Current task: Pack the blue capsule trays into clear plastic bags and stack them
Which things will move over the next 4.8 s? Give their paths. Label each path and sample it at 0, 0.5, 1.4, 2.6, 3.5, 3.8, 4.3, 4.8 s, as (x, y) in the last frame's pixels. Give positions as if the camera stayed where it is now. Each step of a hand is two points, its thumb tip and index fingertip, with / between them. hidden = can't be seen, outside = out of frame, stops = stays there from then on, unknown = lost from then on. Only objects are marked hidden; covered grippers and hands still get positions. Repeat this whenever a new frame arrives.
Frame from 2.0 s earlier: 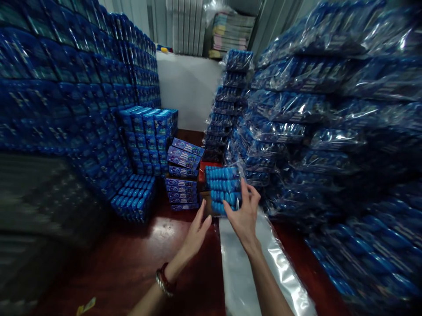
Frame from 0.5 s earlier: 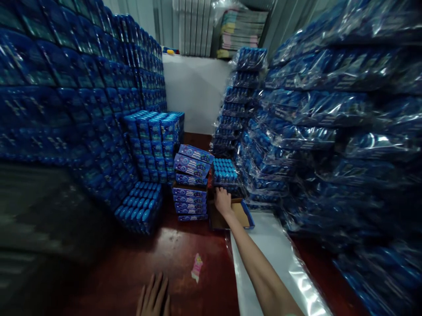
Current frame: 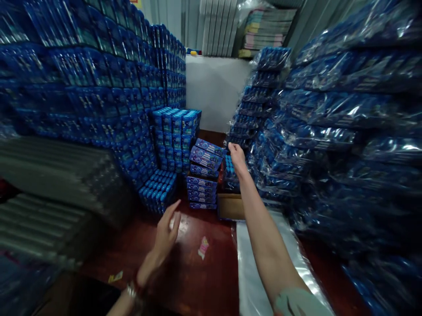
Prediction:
cardboard display tray: (231, 207) (238, 222) (207, 257) (207, 257) (214, 282) (214, 278) (212, 270) (213, 275)
block of blue capsules: (158, 188) (158, 188) (158, 188) (210, 247) (215, 268) (214, 263) (213, 253) (214, 259)
clear plastic bag: (274, 259) (274, 259) (274, 259) (274, 259) (274, 259) (274, 259) (274, 259) (275, 271)
left hand: (179, 219)/(179, 205) (191, 215)/(193, 206) (156, 196)/(135, 190) (216, 283)/(199, 250) (206, 298)/(188, 264) (206, 299)/(195, 262) (209, 295)/(206, 260) (226, 281)/(228, 254)
right hand: (231, 145)/(227, 147) (235, 234)/(229, 232) (173, 184)/(176, 181) (218, 227)/(222, 223) (197, 228)/(199, 230) (209, 221)/(208, 211) (214, 256)/(211, 238) (270, 286)/(271, 294)

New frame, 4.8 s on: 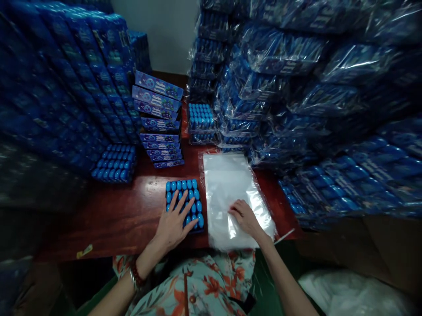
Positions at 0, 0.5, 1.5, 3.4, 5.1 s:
cardboard display tray: (185, 216) (185, 216) (185, 216) (185, 216) (179, 239)
block of blue capsules: (184, 204) (184, 204) (184, 204) (184, 204) (178, 228)
clear plastic bag: (234, 198) (238, 201) (232, 197) (175, 188) (178, 222)
left hand: (195, 218)/(196, 198) (189, 219)/(189, 198) (220, 179)/(219, 184) (155, 208)/(154, 209) (154, 268)/(158, 275)
right hand: (230, 209)/(231, 213) (235, 204)/(234, 210) (233, 181)/(224, 181) (189, 191)/(186, 194) (200, 248)/(208, 257)

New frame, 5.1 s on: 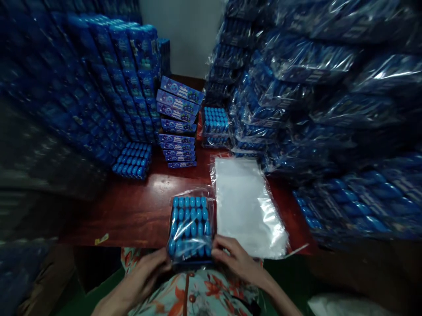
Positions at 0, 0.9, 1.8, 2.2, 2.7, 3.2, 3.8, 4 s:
cardboard display tray: (191, 239) (180, 206) (173, 210) (170, 201) (173, 206) (183, 199) (178, 200) (178, 201)
block of blue capsules: (191, 227) (178, 189) (170, 187) (163, 177) (164, 183) (172, 179) (177, 176) (179, 178)
clear plastic bag: (192, 221) (180, 177) (176, 181) (172, 183) (178, 186) (182, 189) (179, 190) (179, 191)
left hand: (166, 263)/(169, 271) (150, 164)/(161, 164) (148, 163)/(163, 165) (136, 157)/(153, 159) (166, 198)/(180, 196) (170, 216)/(181, 217) (148, 182)/(152, 180) (161, 175)/(167, 172)
right hand: (212, 250)/(218, 260) (220, 150)/(221, 153) (216, 103)/(208, 107) (218, 194)/(208, 189) (172, 195)/(168, 176) (205, 163)/(211, 160) (202, 178)/(198, 182) (203, 178)/(199, 187)

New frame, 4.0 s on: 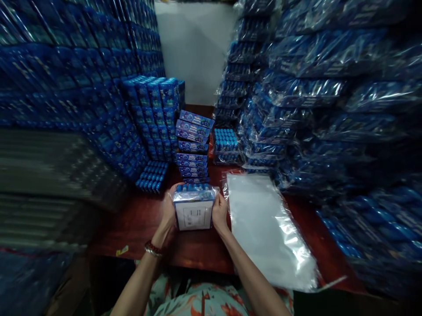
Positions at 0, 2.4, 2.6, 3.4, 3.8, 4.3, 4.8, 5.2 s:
cardboard display tray: (194, 212) hidden (233, 136) stops
block of blue capsules: (194, 190) hidden (232, 126) stops
clear plastic bag: (194, 203) hidden (232, 131) stops
cardboard display tray: (196, 120) (196, 120) (196, 120) (197, 118) (199, 100) (200, 225) (190, 230) (190, 230)

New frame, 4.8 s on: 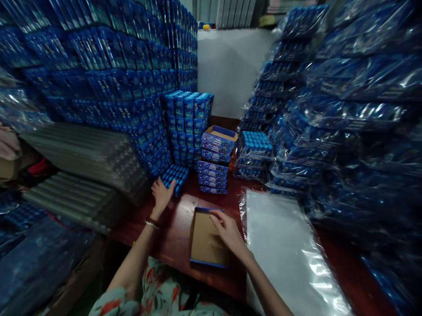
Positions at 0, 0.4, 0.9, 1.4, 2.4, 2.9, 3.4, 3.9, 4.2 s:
cardboard display tray: (210, 238) (210, 238) (210, 238) (210, 238) (210, 253) (215, 258) stops
block of blue capsules: (173, 179) (171, 181) (162, 206) (209, 237) (212, 238) (219, 242) stops
clear plastic bag: (290, 253) (290, 253) (290, 253) (290, 253) (284, 256) (285, 253) (286, 254) (271, 237) (257, 233)
left hand: (172, 183)/(159, 180) (167, 185)/(158, 185) (157, 219)/(147, 214) (198, 256)/(193, 232) (211, 235)/(203, 213) outside/(284, 259) (271, 286)/(278, 244) (257, 234)/(261, 240) (246, 225)/(252, 224)
right hand: (212, 215)/(208, 212) (182, 171)/(184, 167) (173, 189)/(177, 186) (222, 214)/(222, 212) (275, 271)/(278, 264) (281, 250)/(280, 257) (284, 246)/(281, 259) (273, 252)/(268, 231) (264, 238)/(253, 229)

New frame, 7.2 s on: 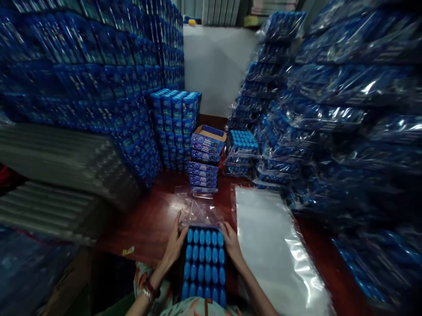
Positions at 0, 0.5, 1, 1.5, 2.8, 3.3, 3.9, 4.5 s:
cardboard display tray: (204, 271) (204, 271) (204, 271) (205, 267) (207, 250) (220, 245) (186, 239) (173, 243)
block of blue capsules: (204, 264) (204, 264) (204, 264) (204, 261) (202, 241) (211, 223) (197, 207) (186, 202)
clear plastic bag: (200, 209) (200, 208) (199, 208) (201, 210) (198, 229) (209, 228) (202, 196) (197, 201)
left hand: (185, 223)/(182, 214) (192, 216)/(187, 207) (185, 226)/(183, 231) (184, 232)/(184, 225) (173, 284)/(188, 277) (177, 232)/(182, 237) (181, 177)/(186, 177) (182, 172)/(190, 176)
right hand: (220, 223)/(217, 226) (217, 223)/(213, 226) (217, 228)/(214, 227) (225, 233)/(224, 221) (225, 285)/(222, 281) (245, 228)/(237, 230) (234, 172)/(235, 178) (191, 176)/(184, 171)

